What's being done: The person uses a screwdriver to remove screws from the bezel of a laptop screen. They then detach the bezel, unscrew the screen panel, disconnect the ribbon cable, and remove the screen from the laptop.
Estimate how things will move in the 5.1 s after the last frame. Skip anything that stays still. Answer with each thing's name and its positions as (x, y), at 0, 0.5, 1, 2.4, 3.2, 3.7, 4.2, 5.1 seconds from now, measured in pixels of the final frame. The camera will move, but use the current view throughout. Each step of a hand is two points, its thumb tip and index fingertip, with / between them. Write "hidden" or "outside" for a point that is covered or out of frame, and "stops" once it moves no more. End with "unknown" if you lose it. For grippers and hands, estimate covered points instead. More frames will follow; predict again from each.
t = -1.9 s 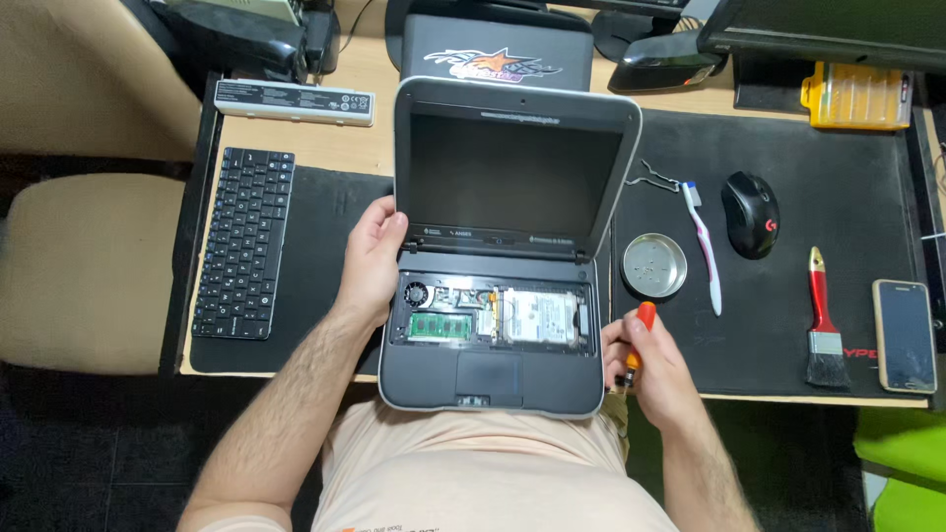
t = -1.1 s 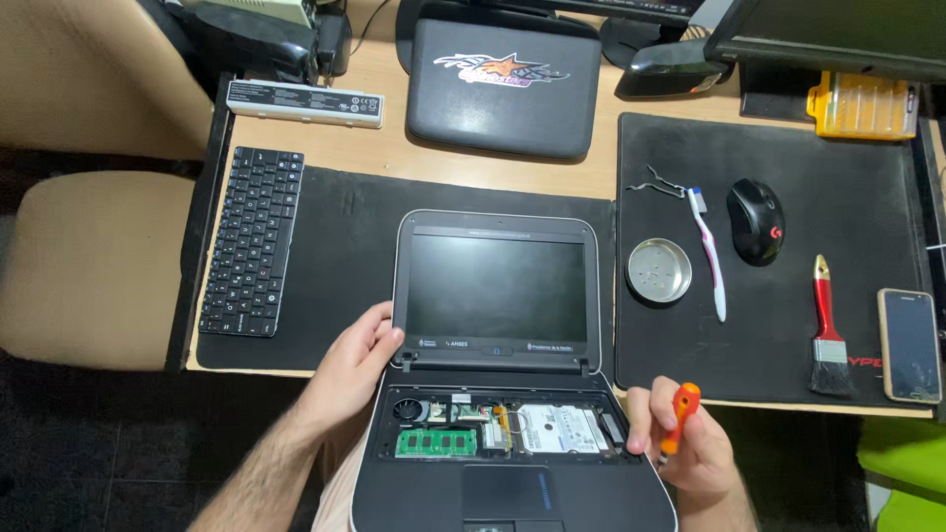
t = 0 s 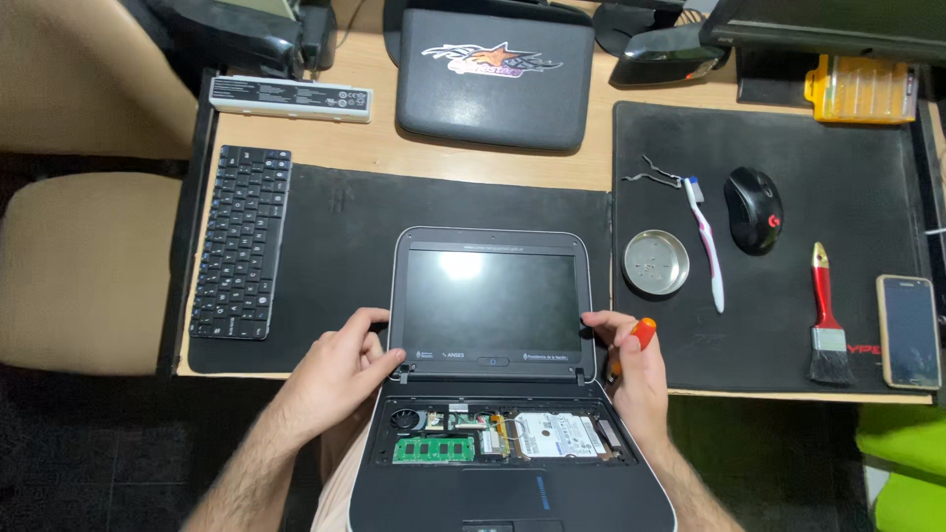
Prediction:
orange-handled screwdriver: (633, 344) (640, 336) (614, 363) (606, 370) (611, 372) (603, 363) (611, 361) (724, 279)
left hand: (399, 355)/(392, 327) (392, 297)/(384, 274) (402, 306)/(405, 293) (406, 301)/(406, 291) (405, 287)/(393, 267) (400, 296)/(391, 278) (404, 299)/(396, 284) (408, 297)/(402, 286)
right hand: (635, 336)/(616, 348) (619, 329)/(616, 316) (589, 362)/(604, 334) (631, 367)/(606, 367) (608, 393)/(610, 356) (627, 360)/(588, 351) (590, 368)/(600, 350) (680, 266)/(695, 269)

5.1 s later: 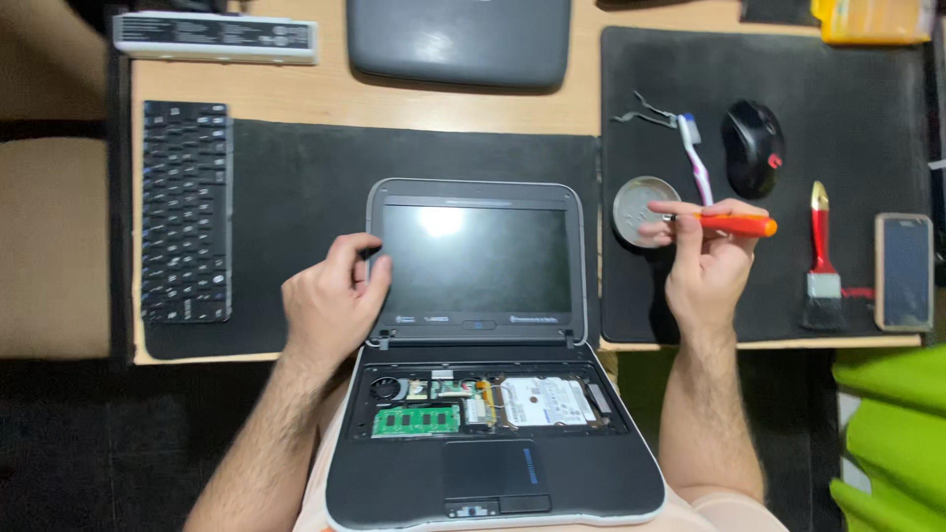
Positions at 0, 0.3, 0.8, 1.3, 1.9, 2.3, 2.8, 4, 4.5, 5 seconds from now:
orange-handled screwdriver: (724, 223) (525, 190) (394, 141) (389, 145) (384, 154) (379, 170) (386, 162) (389, 157) (401, 159) (389, 155)
left hand: (384, 260)/(375, 247) (368, 211)/(371, 182) (371, 186)/(380, 182) (368, 184)/(377, 180) (375, 193)/(379, 186) (377, 196)/(371, 192) (382, 198)/(375, 190) (385, 192)/(381, 183) stops
right hand: (677, 211)/(693, 213) (503, 214)/(516, 142) (385, 157)/(379, 113) (385, 162)/(379, 124) (374, 160)/(364, 144) (362, 187)/(350, 168) (378, 157)/(365, 152) (390, 143)/(371, 145) (386, 162)/(389, 137) (395, 137)/(365, 131)

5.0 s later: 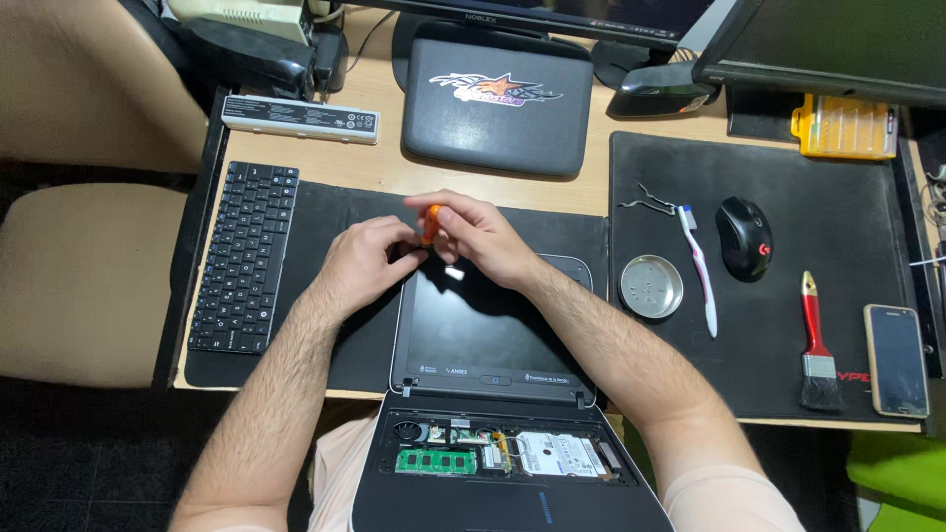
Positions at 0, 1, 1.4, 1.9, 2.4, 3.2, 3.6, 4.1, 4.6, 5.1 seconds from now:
orange-handled screwdriver: (430, 225) (440, 215) (584, 236) (713, 282) (615, 241) (615, 249) (616, 248) (606, 257) (610, 256) (617, 255)
right hand: (437, 211)/(412, 204) (443, 204)/(433, 189) (589, 225)/(591, 210) (690, 277)/(703, 279) (600, 249)/(618, 216) (602, 254)/(623, 232) (602, 252)/(625, 230) (617, 247)/(613, 237) (624, 244)/(619, 235) (621, 249)/(638, 240)

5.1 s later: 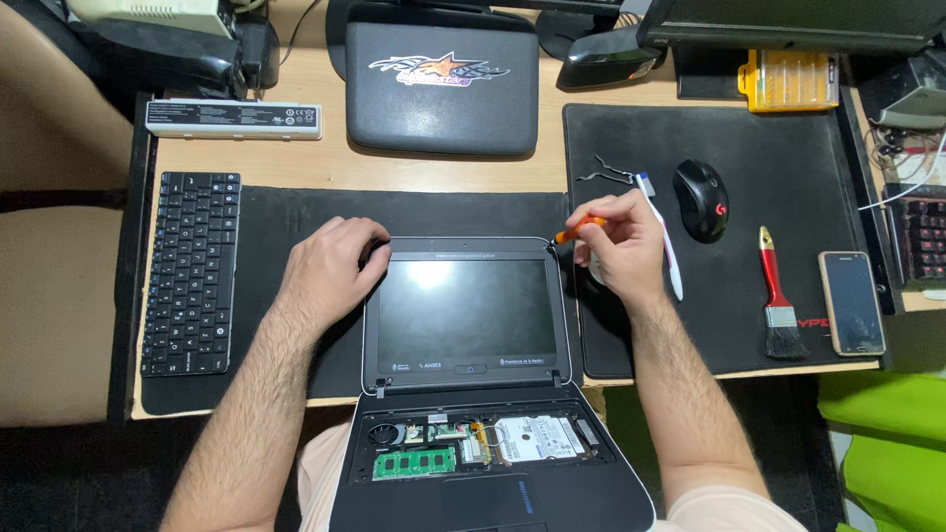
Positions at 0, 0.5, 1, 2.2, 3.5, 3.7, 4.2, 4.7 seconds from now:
right hand: (581, 222)/(598, 211) (591, 222)/(585, 220) (600, 215)/(583, 196) (591, 215)/(570, 207) (578, 219)/(575, 199) (574, 220)/(569, 202) (573, 226)/(577, 208) (577, 231)/(575, 181)

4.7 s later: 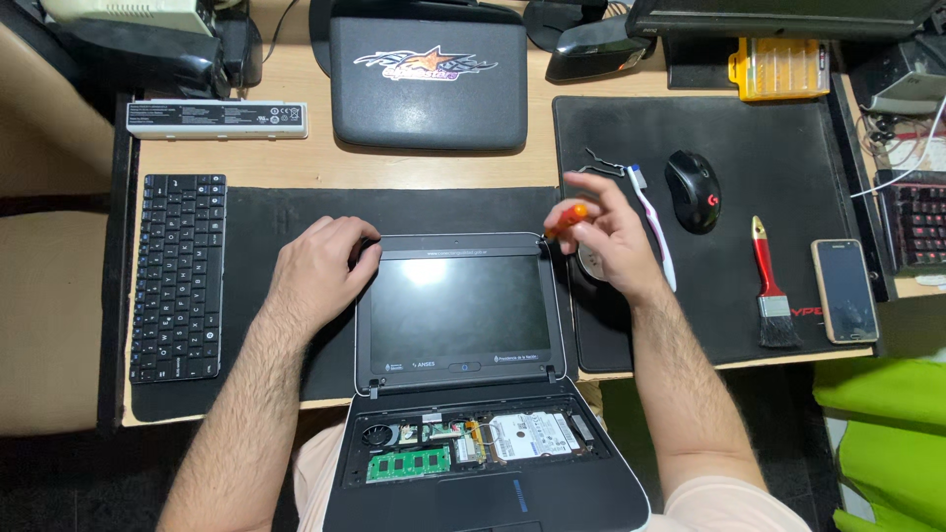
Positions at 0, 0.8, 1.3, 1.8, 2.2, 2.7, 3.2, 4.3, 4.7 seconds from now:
orange-handled screwdriver: (566, 220) (642, 199) (586, 217) (372, 347) (379, 348) (359, 376) (368, 377) (383, 387) (370, 379)
right hand: (570, 227)/(567, 176) (612, 225)/(623, 207) (549, 244)/(559, 225) (365, 374)/(355, 341) (375, 373)/(365, 346) (364, 400)/(343, 391) (371, 380)/(351, 391) (384, 414)/(362, 385) (370, 381)/(356, 393)

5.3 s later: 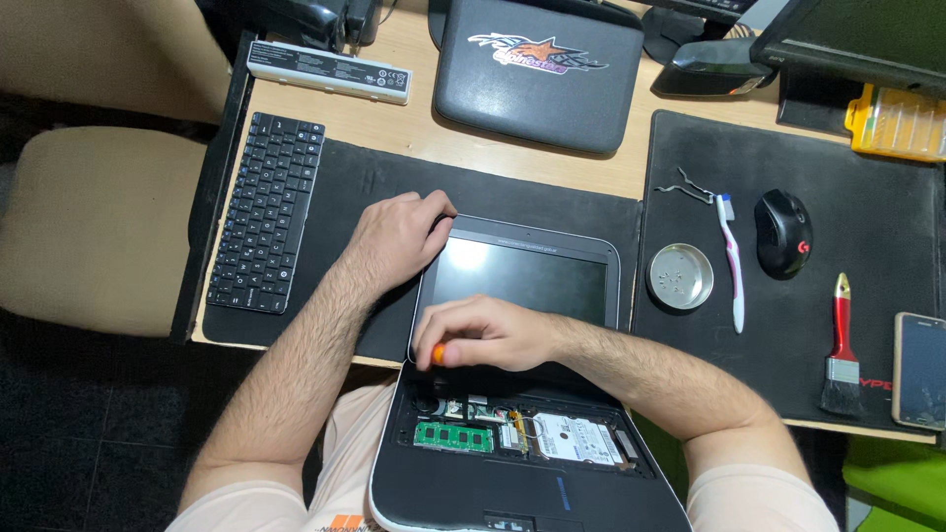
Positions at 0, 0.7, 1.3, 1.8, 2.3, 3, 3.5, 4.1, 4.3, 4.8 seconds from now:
orange-handled screwdriver: (439, 355) (428, 339) (447, 301) (688, 279) (743, 276) (682, 244) (663, 230) stops
left hand: (445, 220)/(443, 217) (444, 221)/(443, 216) (445, 223)/(444, 217) (445, 224)/(444, 220) (451, 219)/(458, 219) (576, 273)/(582, 244) (572, 259)/(583, 244) (569, 265)/(583, 246) (571, 263)/(583, 244) (586, 247)/(572, 234)
right hand: (436, 359)/(416, 367) (433, 353)/(397, 319) (440, 316)/(428, 288) (643, 289)/(656, 272) (709, 273)/(701, 267) (658, 245)/(657, 240) (642, 236)/(676, 211) (639, 231)/(673, 218) (627, 233)/(661, 219) (633, 239)/(671, 213)

